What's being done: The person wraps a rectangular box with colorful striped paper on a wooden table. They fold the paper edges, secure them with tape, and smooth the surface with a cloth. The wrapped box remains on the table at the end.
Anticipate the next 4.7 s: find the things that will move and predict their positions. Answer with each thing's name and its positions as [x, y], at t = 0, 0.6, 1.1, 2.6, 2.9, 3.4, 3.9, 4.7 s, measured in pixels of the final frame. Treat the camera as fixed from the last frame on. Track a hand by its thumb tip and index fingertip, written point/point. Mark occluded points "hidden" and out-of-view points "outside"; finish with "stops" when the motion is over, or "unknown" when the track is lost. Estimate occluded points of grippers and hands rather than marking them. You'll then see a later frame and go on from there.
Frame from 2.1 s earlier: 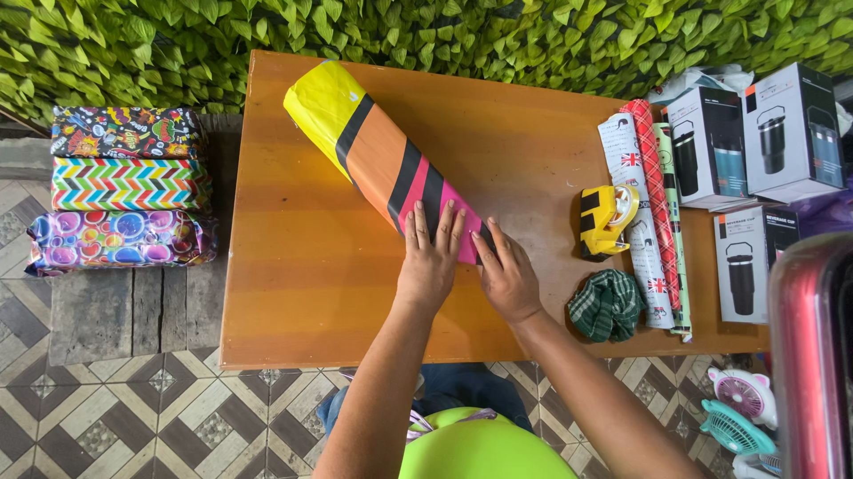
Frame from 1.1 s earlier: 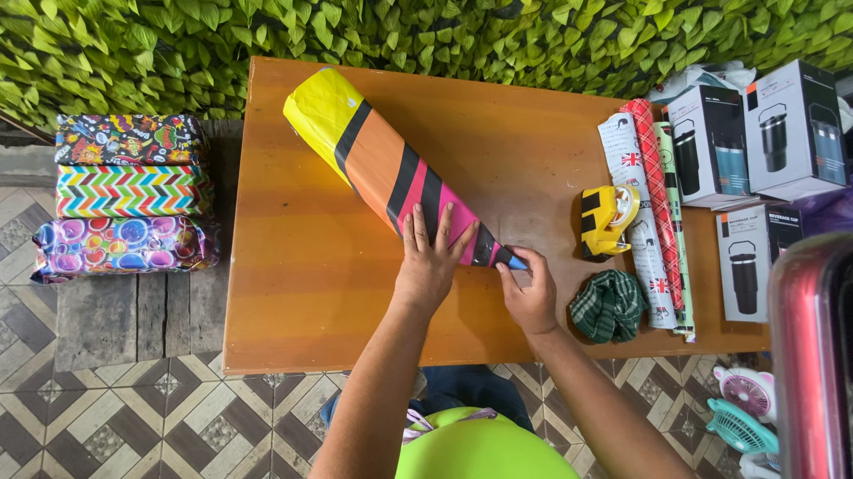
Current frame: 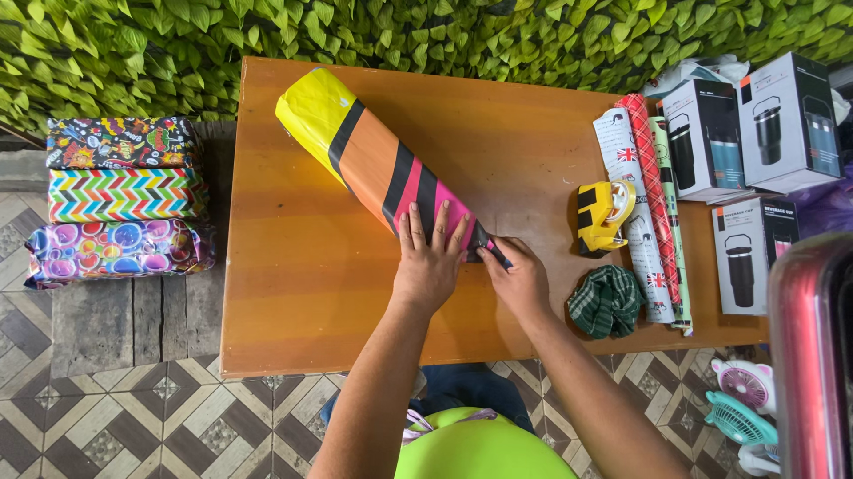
left hand: [464, 255]/[465, 216] [458, 270]/[465, 215] [451, 258]/[467, 214] [466, 267]/[464, 217] [465, 267]/[459, 219] [471, 278]/[466, 221] [458, 272]/[465, 221] [453, 264]/[460, 220]
right hand: [479, 253]/[485, 238] [490, 266]/[492, 224] [489, 245]/[488, 225] [464, 272]/[463, 263] [461, 283]/[464, 260] [451, 288]/[455, 259] [479, 252]/[468, 247] [470, 251]/[463, 228]

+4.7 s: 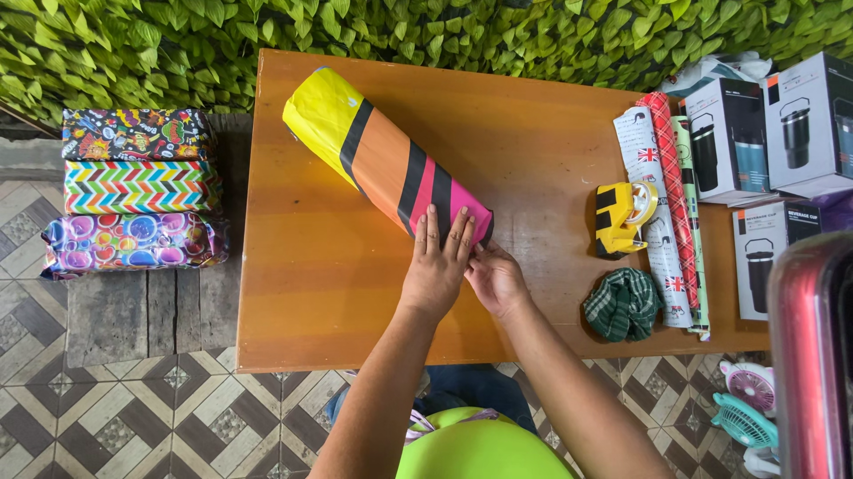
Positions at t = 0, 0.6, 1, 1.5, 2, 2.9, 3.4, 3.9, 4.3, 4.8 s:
box wrapped in colorful striped paper: [389, 162] [386, 165] [378, 168] [372, 170] [398, 142] [407, 140] [401, 144] [441, 156] stops
left hand: [461, 262]/[469, 217] [466, 261]/[469, 218] [458, 258]/[467, 217] [449, 262]/[460, 222] [432, 270]/[423, 231] [434, 247]/[444, 210] [451, 249]/[444, 214] [455, 267]/[441, 224] [452, 268]/[452, 225] [451, 266]/[460, 221]
right hand: [478, 249]/[472, 226] [475, 242]/[470, 239] [482, 233]/[472, 231] [472, 231]/[466, 228] [452, 249]/[471, 210] [451, 242]/[480, 209] [462, 238]/[471, 216] [476, 265]/[477, 233] [466, 268]/[479, 234] [492, 269]/[503, 243]

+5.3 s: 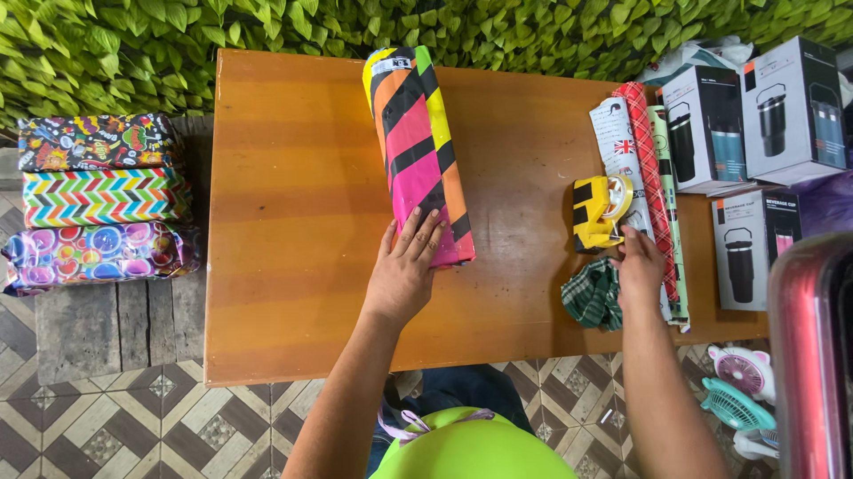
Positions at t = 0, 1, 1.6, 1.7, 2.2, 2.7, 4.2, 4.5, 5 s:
box wrapped in colorful striped paper: [418, 154] [419, 153] [419, 152] [420, 151] [420, 151] [421, 153] [418, 157] [416, 158] [419, 176]
right hand: [628, 234]/[622, 231] [644, 226]/[638, 231] [618, 262]/[609, 266] [613, 262]/[605, 266] [623, 272]/[611, 266] [599, 263]/[592, 272] [469, 306]/[466, 302] [461, 310]/[465, 295] [481, 316]/[490, 307]

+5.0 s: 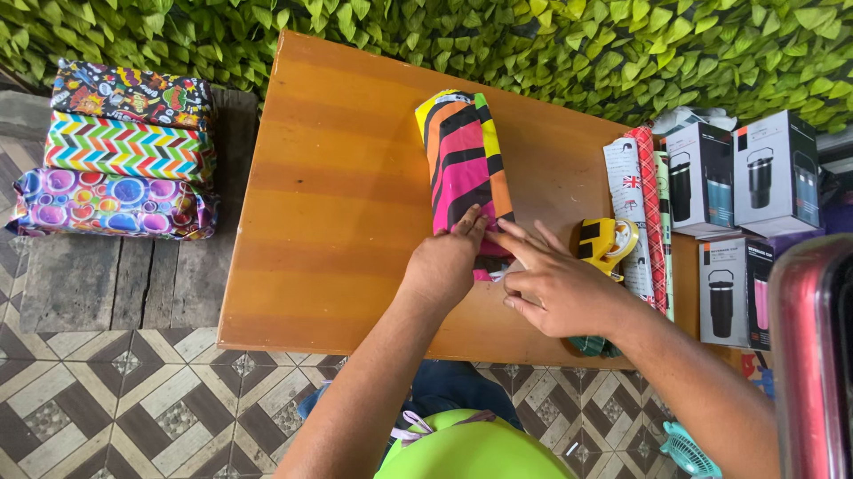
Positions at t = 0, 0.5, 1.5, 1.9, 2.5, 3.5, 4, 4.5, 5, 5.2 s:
left hand: [460, 258]/[480, 216] [465, 246]/[486, 204] [481, 245]/[485, 212] [482, 245]/[493, 201] [477, 240]/[494, 207] [477, 247]/[495, 204] [472, 246]/[493, 209] [477, 244]/[496, 209] [481, 259]/[494, 211] [475, 258]/[494, 211]
right hand: [511, 307]/[519, 300] [517, 294]/[523, 290] [506, 269]/[503, 263] [496, 253]/[515, 244] [520, 260]/[531, 247] [518, 269]/[528, 263] [556, 210]/[571, 193] [502, 295]/[493, 289] [497, 277]/[486, 280] [491, 275]/[482, 277]

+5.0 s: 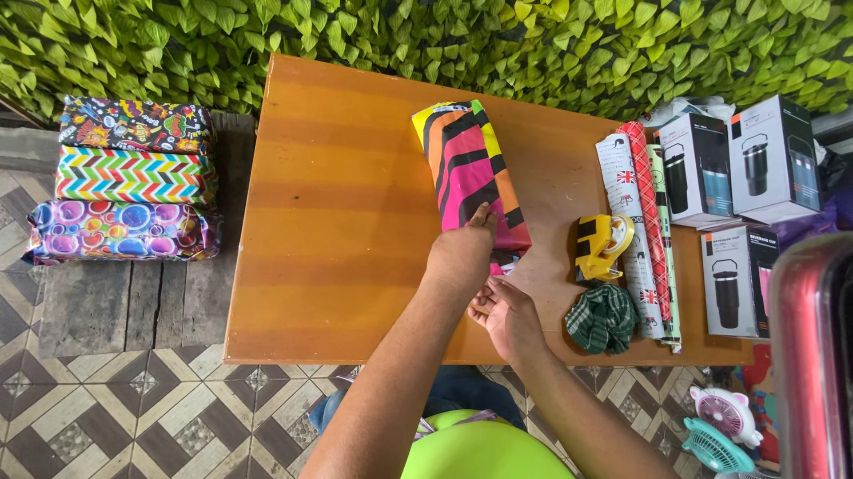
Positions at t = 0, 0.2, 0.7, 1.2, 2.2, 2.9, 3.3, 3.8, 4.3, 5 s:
left hand: [478, 261]/[489, 212] [472, 260]/[489, 213] [470, 255]/[488, 213] [469, 256]/[488, 216] [470, 255]/[488, 217] [468, 255]/[488, 216] [475, 258]/[485, 218] [457, 270]/[476, 231] [454, 278]/[469, 239] [449, 277]/[468, 238]
right hand: [496, 278]/[486, 281] [490, 276]/[481, 278] [482, 288]/[480, 291] [512, 273]/[514, 282] [515, 257]/[523, 251] [527, 239]/[531, 226] [502, 256]/[514, 235] [494, 266]/[500, 250] [479, 281]/[491, 255] [477, 278]/[489, 253]

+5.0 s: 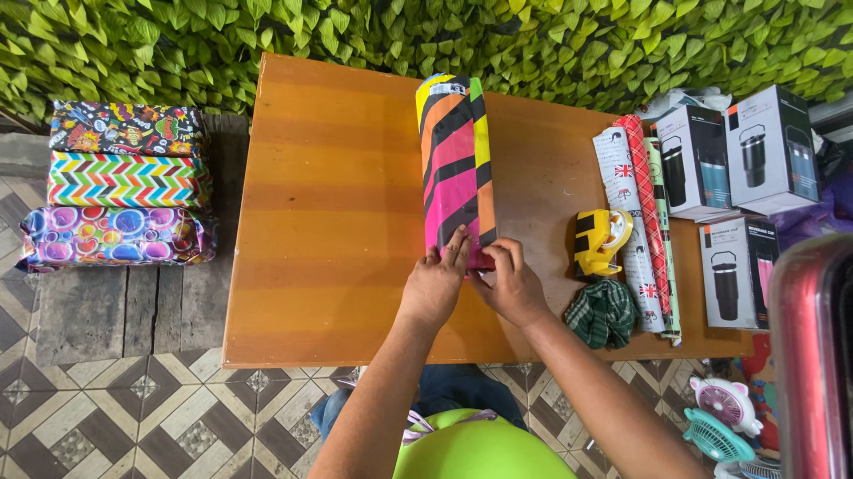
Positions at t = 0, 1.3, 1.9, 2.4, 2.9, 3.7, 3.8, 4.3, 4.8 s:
box wrapped in colorful striped paper: [456, 169] [450, 169] [438, 172] [484, 157] [501, 169] [506, 230] [502, 222] [496, 220] [498, 216]
left hand: [445, 275]/[463, 236] [457, 280]/[462, 241] [454, 247]/[421, 227] [449, 258]/[425, 210] [435, 250]/[434, 211] [488, 281]/[480, 211] [495, 276]/[494, 218] [486, 273]/[493, 223] [506, 259]/[496, 228]
right hand: [473, 276]/[484, 251] [480, 270]/[486, 249] [483, 248]/[475, 238] [472, 262]/[484, 235] [486, 245]/[513, 216] [508, 270]/[525, 242] [517, 268]/[538, 238] [517, 267]/[522, 241] [541, 252]/[531, 245]

